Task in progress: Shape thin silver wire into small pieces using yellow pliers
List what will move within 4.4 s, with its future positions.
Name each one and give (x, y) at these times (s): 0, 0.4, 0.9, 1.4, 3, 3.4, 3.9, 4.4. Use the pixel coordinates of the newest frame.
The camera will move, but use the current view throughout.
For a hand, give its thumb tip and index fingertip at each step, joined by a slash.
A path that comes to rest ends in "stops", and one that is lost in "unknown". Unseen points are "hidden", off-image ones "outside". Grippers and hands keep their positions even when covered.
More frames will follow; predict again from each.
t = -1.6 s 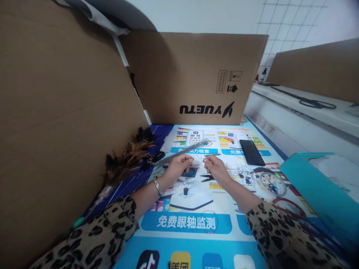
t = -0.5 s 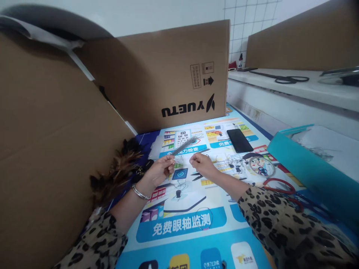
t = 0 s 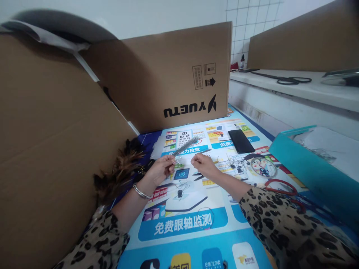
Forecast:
left hand: (176, 162)/(176, 160) (175, 161)/(174, 160) (179, 162)/(178, 161) (180, 162)/(179, 162) (178, 184)/(178, 182) (176, 184)/(177, 182) (174, 181)/(176, 182) (174, 181)/(173, 182)
right hand: (194, 162)/(193, 164) (194, 162)/(193, 164) (193, 162)/(193, 164) (194, 162)/(193, 164) (202, 146)/(203, 146) (201, 159)/(202, 161) (214, 176)/(207, 164) (213, 176)/(210, 169)

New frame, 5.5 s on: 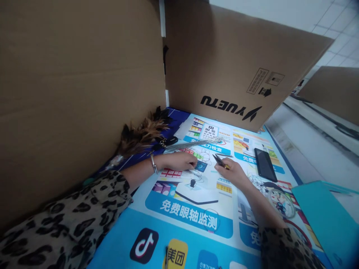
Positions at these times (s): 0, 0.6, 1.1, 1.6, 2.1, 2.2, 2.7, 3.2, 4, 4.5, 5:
yellow-handled pliers: (223, 164) (216, 163) (214, 165) stops
left hand: (194, 168)/(193, 170) (197, 153)/(196, 155) (195, 150)/(196, 151) (197, 154)/(199, 155) (202, 158)/(199, 158) (203, 160)/(200, 160) (203, 159)/(201, 165) stops

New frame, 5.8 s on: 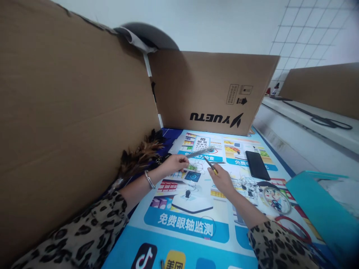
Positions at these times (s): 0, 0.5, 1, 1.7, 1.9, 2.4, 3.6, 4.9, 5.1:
thin silver wire piece: (192, 164) hidden hidden (201, 160) (202, 159) (200, 160) (200, 158) (202, 161) (202, 162)
left hand: (189, 165)/(189, 166) (196, 163)/(194, 163) (193, 165)/(192, 166) (196, 162)/(196, 164) (199, 160)/(199, 162) (196, 162)/(196, 161) (191, 157)/(195, 153) (194, 162)/(198, 160) (195, 163)/(198, 162)

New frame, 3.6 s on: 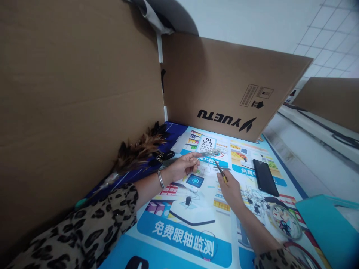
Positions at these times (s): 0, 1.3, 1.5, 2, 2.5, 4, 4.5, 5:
thin silver wire piece: (206, 163) (208, 166) (208, 168) (207, 168) (206, 169) (206, 169) (206, 169) (208, 176)
left hand: (197, 161)/(201, 156) (200, 167)/(204, 165) (201, 168)/(204, 167) (201, 169)/(204, 169) (201, 168)/(203, 168) (201, 171)/(200, 170) (201, 171)/(200, 170) (204, 179)/(204, 177)

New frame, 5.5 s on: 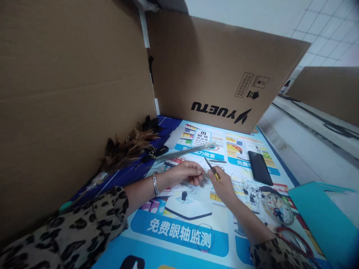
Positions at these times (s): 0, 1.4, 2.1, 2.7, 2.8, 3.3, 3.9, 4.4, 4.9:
thin silver wire piece: (205, 173) (205, 163) (204, 161) (202, 159) (201, 159) stops
left hand: (202, 172)/(204, 175) (198, 162)/(203, 164) (197, 159)/(199, 164) (196, 159)/(198, 165) (195, 158)/(197, 164) (192, 155)/(195, 161) (196, 160)/(197, 168) stops

